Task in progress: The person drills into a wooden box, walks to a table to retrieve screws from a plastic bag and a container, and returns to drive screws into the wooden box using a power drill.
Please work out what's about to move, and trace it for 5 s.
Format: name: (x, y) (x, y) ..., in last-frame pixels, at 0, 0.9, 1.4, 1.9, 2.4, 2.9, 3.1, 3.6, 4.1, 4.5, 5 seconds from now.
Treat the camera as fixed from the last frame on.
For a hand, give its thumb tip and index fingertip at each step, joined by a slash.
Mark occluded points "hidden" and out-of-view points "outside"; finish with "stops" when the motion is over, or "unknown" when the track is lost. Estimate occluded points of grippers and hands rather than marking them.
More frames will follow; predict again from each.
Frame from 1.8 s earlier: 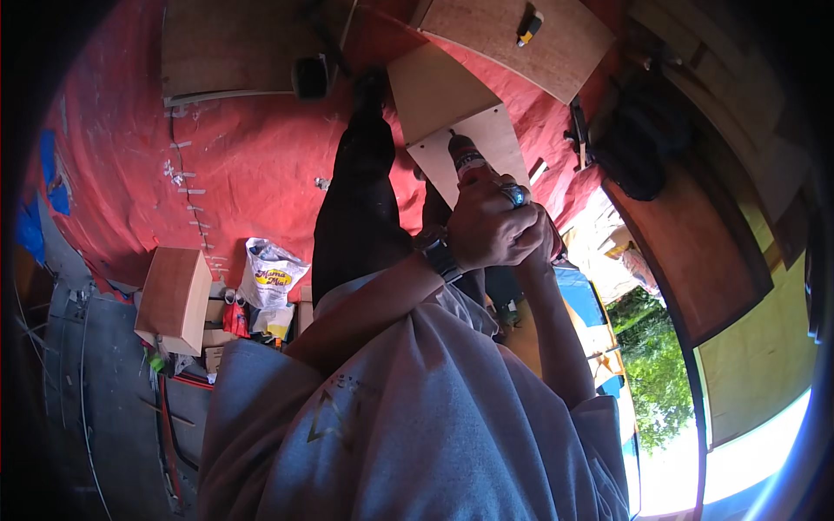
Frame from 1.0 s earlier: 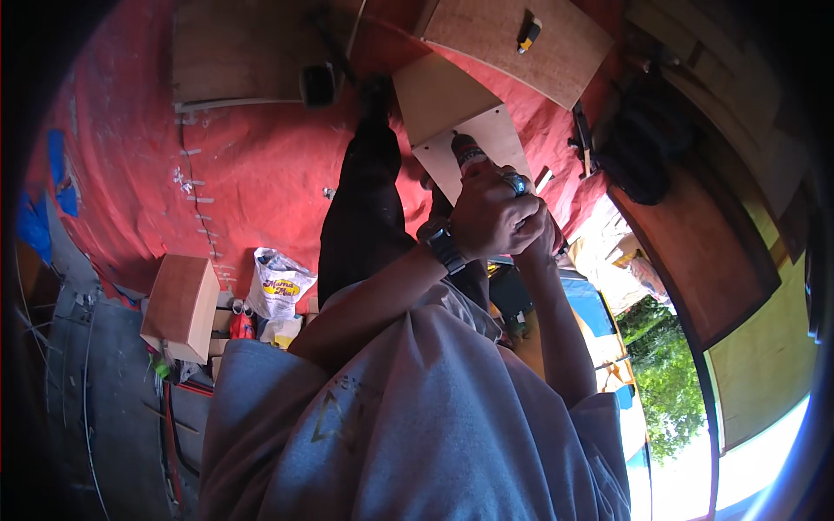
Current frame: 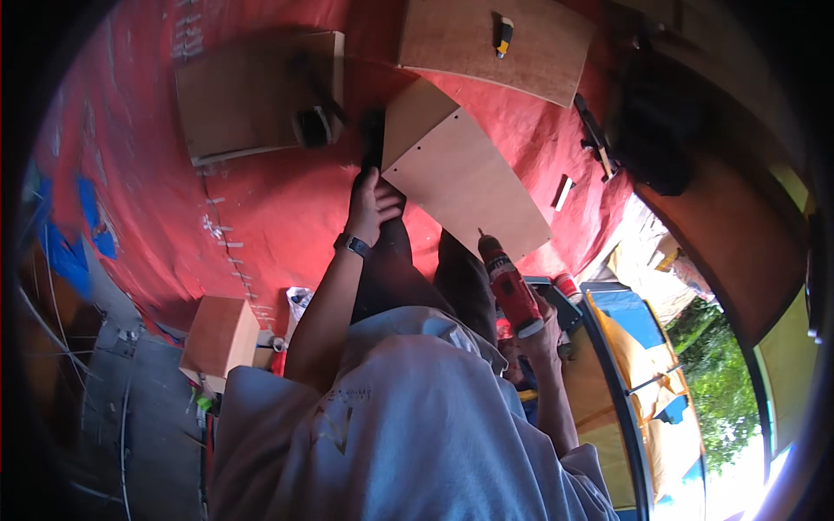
red cordless drill: (512, 289) (514, 337) (482, 331) (493, 330) (519, 324) (527, 288) (508, 245) (476, 199) (482, 229) stops
open plywood drawer box: (460, 172) (431, 192) (398, 207) (436, 195) (454, 188) (461, 174) (465, 166) (457, 144) stops
left hand: (372, 167)/(386, 175) (309, 211)/(310, 205) (268, 239)/(270, 232) (334, 183)/(333, 185) (374, 143)/(369, 144) (404, 130)/(396, 124) (385, 146)/(381, 128) (267, 282)/(264, 273) (367, 335)/(363, 326) (337, 325)/(333, 322) (275, 336)/(269, 322)
right hand: (510, 311)/(516, 296) (504, 357)/(511, 354) (473, 348)/(477, 348) (481, 348)/(486, 346) (504, 335)/(509, 332) (508, 305)/(530, 283) (498, 260)/(521, 237) (474, 210)/(489, 192) (495, 259)/(499, 241) (455, 280)/(463, 261) (357, 272)/(364, 257)

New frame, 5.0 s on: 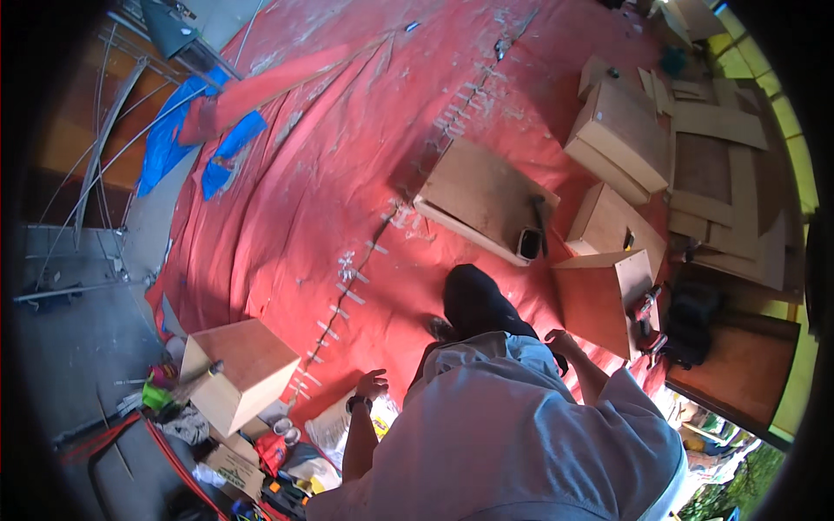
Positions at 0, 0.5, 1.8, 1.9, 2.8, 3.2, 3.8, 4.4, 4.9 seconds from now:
left hand: (386, 384)/(385, 369) (324, 314)/(323, 312) (381, 27)/(382, 30) (382, 25)/(383, 28) outside outside outside outside outside
right hand: (541, 345)/(545, 339) (462, 220)/(463, 213) (468, 72)/(469, 75) (473, 64)/(473, 68) (507, 13)/(505, 16) outside outside outside outside

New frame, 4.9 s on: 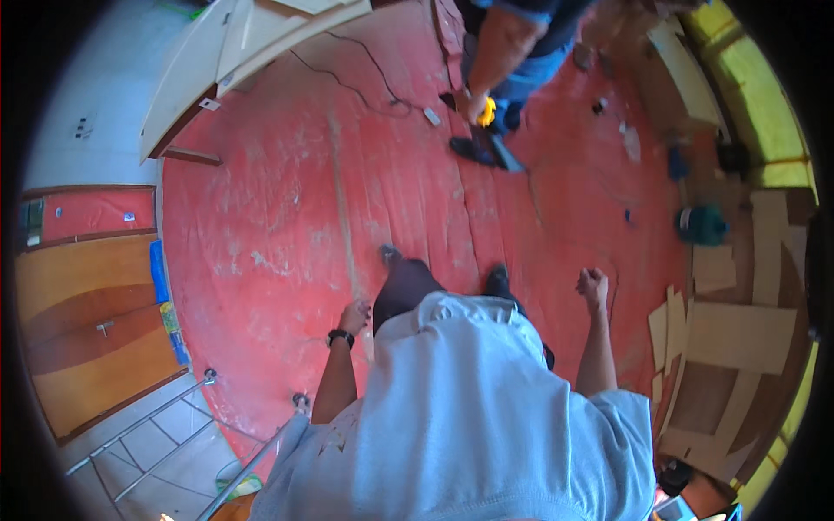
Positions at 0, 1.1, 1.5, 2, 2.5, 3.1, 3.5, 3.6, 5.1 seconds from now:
left hand: (365, 304)/(369, 294) (293, 247)/(296, 243) (269, 154)/(272, 155) (286, 18)/(290, 16) outside stops
right hand: (583, 271)/(582, 277) (391, 135)/(397, 137) (363, 78)/(365, 79) (363, 24)/(370, 25) outside outside outside outside outside

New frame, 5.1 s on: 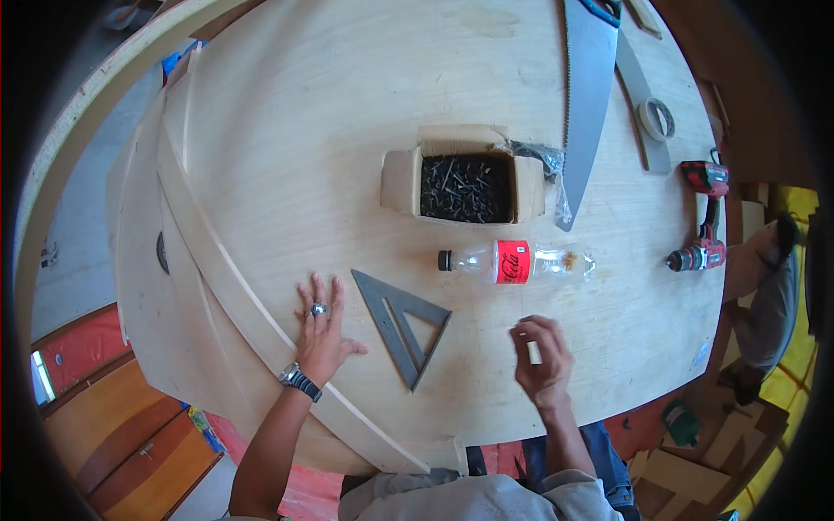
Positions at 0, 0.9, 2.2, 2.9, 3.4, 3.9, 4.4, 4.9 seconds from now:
clear plastic bag of screws: (542, 167) (542, 167) (542, 167) (637, 166) (568, 489) outside outside outside
right hand: (517, 335)/(519, 330) (452, 346)/(448, 337) (565, 270)/(573, 258) (655, 201)/(659, 171) (600, 484)/(606, 490) outside outside outside

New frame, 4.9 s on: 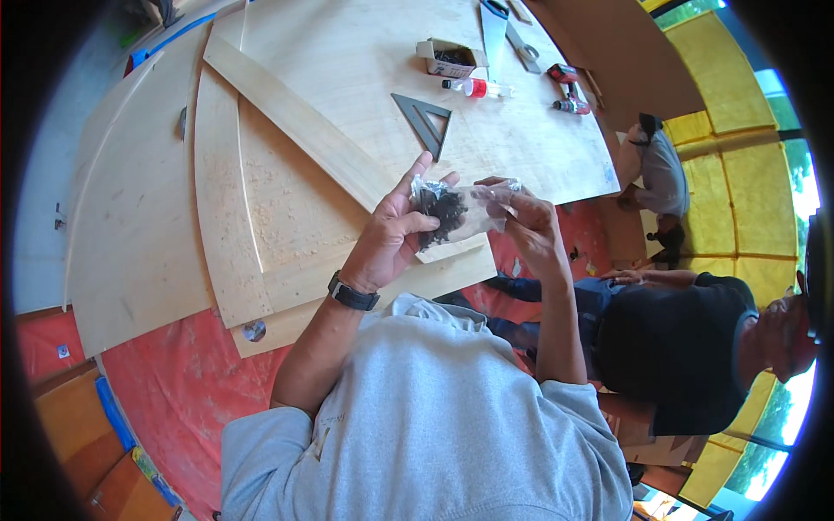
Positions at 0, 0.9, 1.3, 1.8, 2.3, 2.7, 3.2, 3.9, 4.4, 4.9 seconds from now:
clear plastic bag of screws: (453, 210) (442, 225) (445, 228) (442, 236) (444, 241) (444, 238) (455, 225) (434, 203) (436, 209) (425, 221)
small bunch of black screws: hidden hidden hidden hidden hidden (478, 224) (501, 189) (513, 140) (493, 86) (493, 84)
left hand: (432, 220)/(428, 159) (436, 231)/(422, 177) (429, 223)/(421, 180) (424, 224)/(426, 189) (422, 230)/(432, 201) (420, 229)/(433, 206) (430, 218)/(442, 201) (407, 178)/(422, 177) (406, 187)/(417, 187) (394, 206)/(406, 203)
right hand: (492, 219)/(483, 200) (453, 242)/(464, 222) (458, 244)/(467, 228) (452, 248)/(464, 237) (455, 246)/(464, 240) (473, 233)/(476, 226) (507, 194)/(499, 195) (519, 140)/(512, 150) (484, 62)/(480, 75) (444, 60)/(435, 59)

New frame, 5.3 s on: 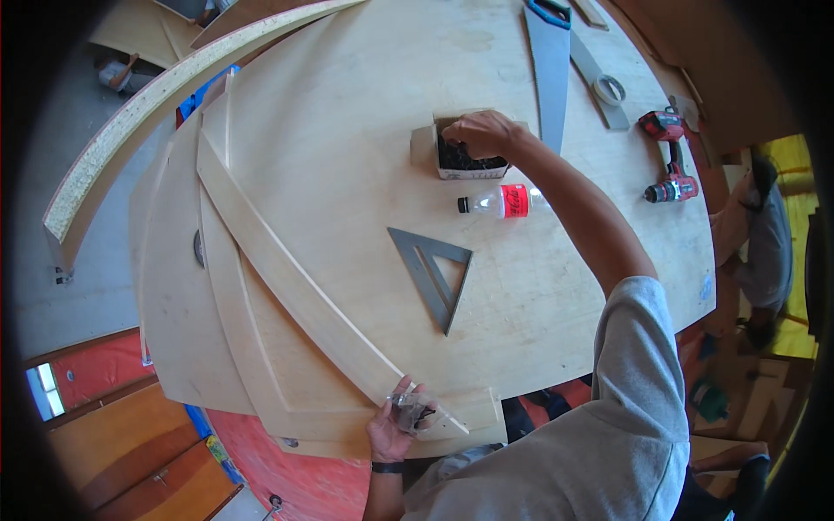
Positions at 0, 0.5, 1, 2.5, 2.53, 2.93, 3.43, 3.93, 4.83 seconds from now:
clear plastic bag of screws: (416, 413) (416, 383) (439, 315) (470, 321) (471, 321) (441, 218) (472, 138) stops
small bunch of black screws: (532, 210) (531, 208) (548, 312) (525, 340) (523, 343) (570, 324) (541, 356) (472, 418) hidden
left hand: (382, 400)/(405, 379) (383, 376)/(401, 352) (424, 331)/(430, 294) (469, 345)/(469, 294) (467, 344)/(468, 295) (441, 231)/(442, 196) (471, 329)/(486, 320) (462, 400)/(480, 388) (505, 495)/(513, 503)
right hand: (470, 142)/(459, 142) (533, 175)/(527, 176) (555, 297)/(547, 298) (524, 344)/(530, 338) (525, 346)/(531, 340) (572, 334)/(576, 332) (542, 362)/(543, 359) (478, 430)/(484, 421) (473, 519)/(482, 514)

